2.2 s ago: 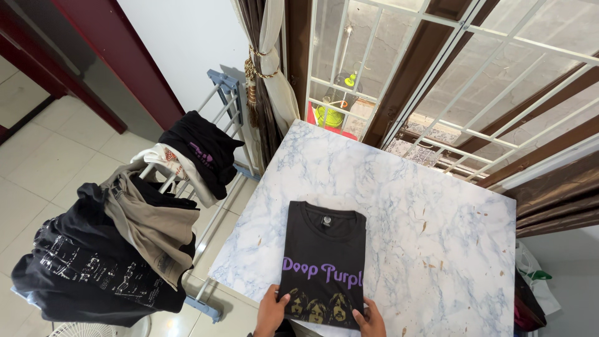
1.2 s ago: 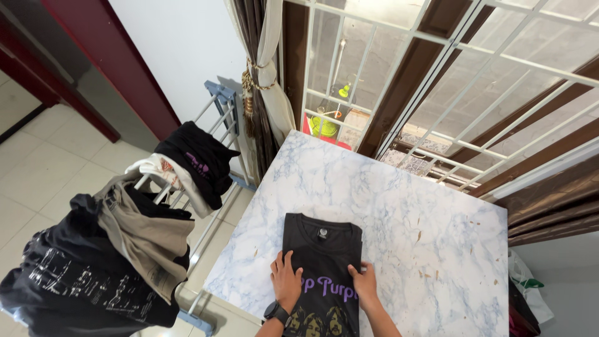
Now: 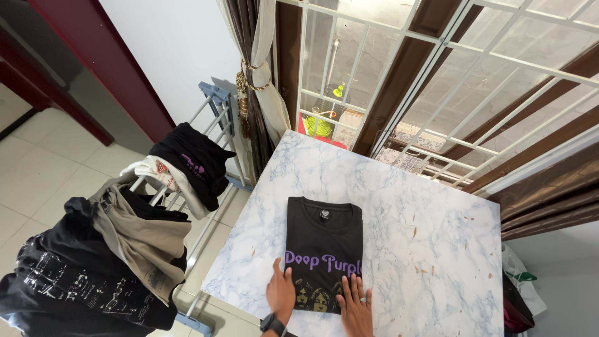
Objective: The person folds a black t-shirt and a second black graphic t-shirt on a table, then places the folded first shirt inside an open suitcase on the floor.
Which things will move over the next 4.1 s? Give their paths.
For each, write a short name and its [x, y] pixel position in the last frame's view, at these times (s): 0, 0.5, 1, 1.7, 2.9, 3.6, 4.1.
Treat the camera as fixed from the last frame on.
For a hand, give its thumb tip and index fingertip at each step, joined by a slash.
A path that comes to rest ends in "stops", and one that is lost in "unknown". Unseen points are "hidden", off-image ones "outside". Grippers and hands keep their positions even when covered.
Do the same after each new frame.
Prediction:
black Deep Purple t-shirt: [324, 255] [321, 257] [321, 257] [321, 257] [320, 264] [334, 267] [331, 280]
left hand: [288, 270]/[277, 260] [323, 282]/[321, 262] [304, 284]/[292, 266] [316, 271]/[311, 253] [299, 259]/[288, 252] [322, 263]/[310, 246] [305, 285]/[295, 272]
right hand: [338, 291]/[344, 271] [330, 289]/[338, 271] [335, 293]/[346, 273] [321, 278]/[323, 258] [354, 254]/[359, 258] [353, 266]/[359, 258] [358, 282]/[364, 274]

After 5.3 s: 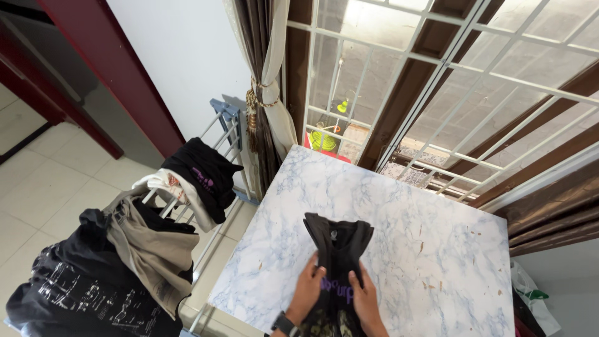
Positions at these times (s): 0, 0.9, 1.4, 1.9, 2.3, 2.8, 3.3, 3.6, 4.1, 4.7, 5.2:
black Deep Purple t-shirt: [336, 279] [324, 276] [312, 265] [314, 275] [317, 280] [312, 286] stops
left hand: [322, 269]/[316, 252] [305, 275]/[294, 270] [306, 271]/[304, 259] [287, 312]/[276, 304] [285, 317]/[276, 312] [279, 276]/[272, 274] [285, 253]/[276, 248] [285, 253]/[279, 249] [281, 255]/[277, 251] [285, 252]/[277, 249] [282, 255]/[279, 257]
right hand: [352, 273]/[357, 262] [332, 292]/[347, 280] [329, 280]/[332, 268] [345, 303]/[358, 285] [346, 317]/[356, 296] [353, 273]/[354, 271] [348, 240]/[351, 234] [349, 235]/[352, 239] [346, 231]/[350, 235] [344, 233]/[355, 233] [349, 253]/[353, 260]

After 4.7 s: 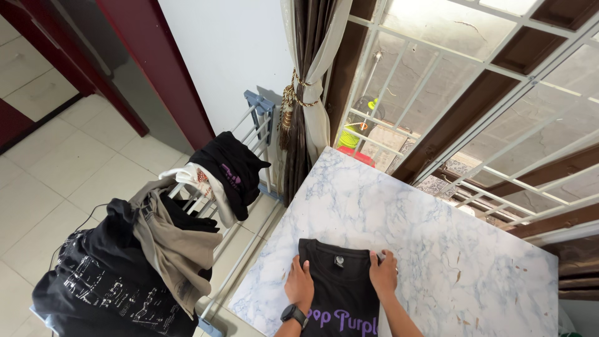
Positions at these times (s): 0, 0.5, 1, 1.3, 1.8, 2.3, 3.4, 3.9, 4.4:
left hand: [307, 261]/[298, 256] [303, 264]/[299, 265] [297, 279]/[289, 277] [298, 299]/[289, 302] [298, 330]/[287, 329] [330, 303]/[322, 286] [326, 263]/[317, 244] [341, 305]/[329, 281] [336, 297]/[330, 277]
right hand: [372, 250]/[382, 250] [374, 271]/[377, 279] [366, 292]/[374, 295] [361, 311]/[372, 311] [356, 336]/[367, 332] [362, 312]/[372, 298] [345, 320]/[355, 300] [357, 275]/[365, 254] [354, 311]/[367, 292]

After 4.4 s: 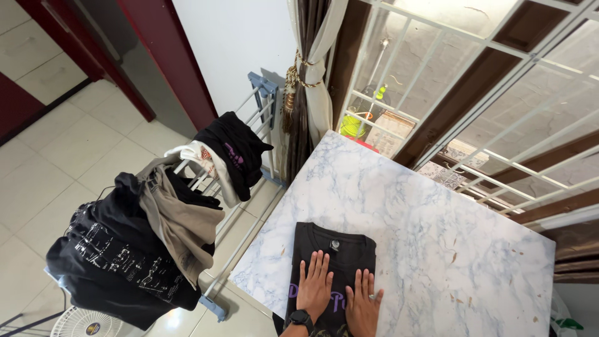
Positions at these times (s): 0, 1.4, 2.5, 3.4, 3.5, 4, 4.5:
black Deep Purple t-shirt: [332, 286] [332, 282] [335, 256] [331, 260] [331, 260] [330, 261] [335, 268]
left hand: [331, 273]/[325, 254] [299, 289]/[293, 270] [314, 246]/[311, 229] [290, 293]/[283, 274] [287, 292]/[282, 275] [303, 285]/[292, 284] [294, 284]/[290, 290]
right hand: [347, 286]/[360, 268] [346, 296]/[355, 277] [364, 251]/[376, 235] [357, 291]/[366, 273] [356, 290]/[365, 273] [348, 291]/[355, 289] [363, 303]/[369, 305]

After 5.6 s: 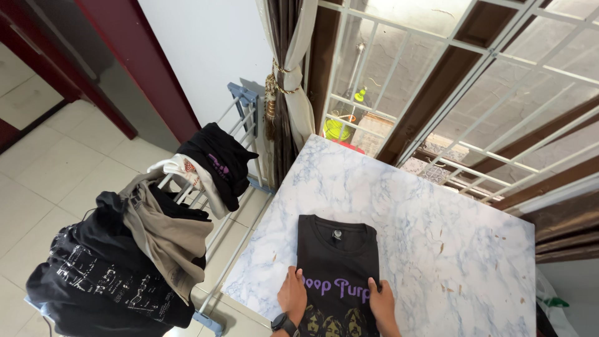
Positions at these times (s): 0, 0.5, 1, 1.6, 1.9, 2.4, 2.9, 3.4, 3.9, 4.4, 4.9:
black Deep Purple t-shirt: [337, 279] [336, 273] [337, 272] [337, 279] [338, 280] [339, 281] [340, 280] [343, 282] [346, 283] [352, 266] [351, 266]
left hand: [300, 270]/[296, 274] [301, 287]/[294, 291] [297, 272]/[293, 282] [302, 254]/[298, 258] [303, 241]/[300, 245] [313, 241]/[304, 240] [312, 254]/[304, 257] [323, 276]/[311, 262] [343, 280]/[339, 264] [319, 282]/[310, 273] [330, 295]/[321, 277]
right hand: [371, 279]/[375, 287] [371, 302]/[376, 305] [381, 292]/[383, 299] [376, 267]/[380, 272] [381, 245]/[384, 245] [377, 235]/[377, 243] [376, 264]/[378, 270] [367, 284]/[373, 278] [354, 280]/[353, 270] [384, 297]/[395, 284] [363, 280]/[372, 268]

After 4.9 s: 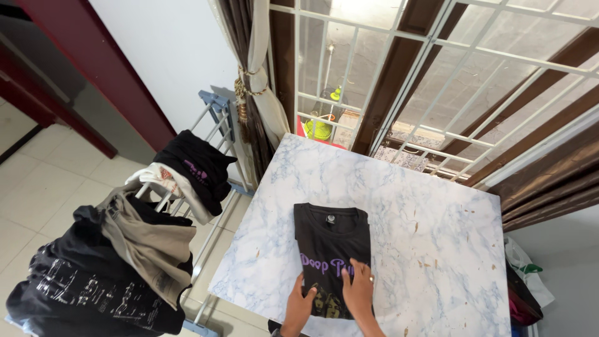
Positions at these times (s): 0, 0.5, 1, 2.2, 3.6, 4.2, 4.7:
black Deep Purple t-shirt: [333, 260] [334, 264] [335, 266] [327, 283] [342, 294] [352, 306] [352, 308]
left hand: [314, 290]/[305, 274] [314, 273]/[303, 261] [330, 287]/[329, 261] [291, 311]/[285, 316] [318, 260]/[314, 255] [342, 257]/[334, 241] [345, 277]/[340, 255]
right hand: [345, 273]/[354, 261] [353, 269]/[368, 263] [334, 265]/[337, 264] [361, 317]/[370, 317] [387, 298]/[387, 301] outside outside

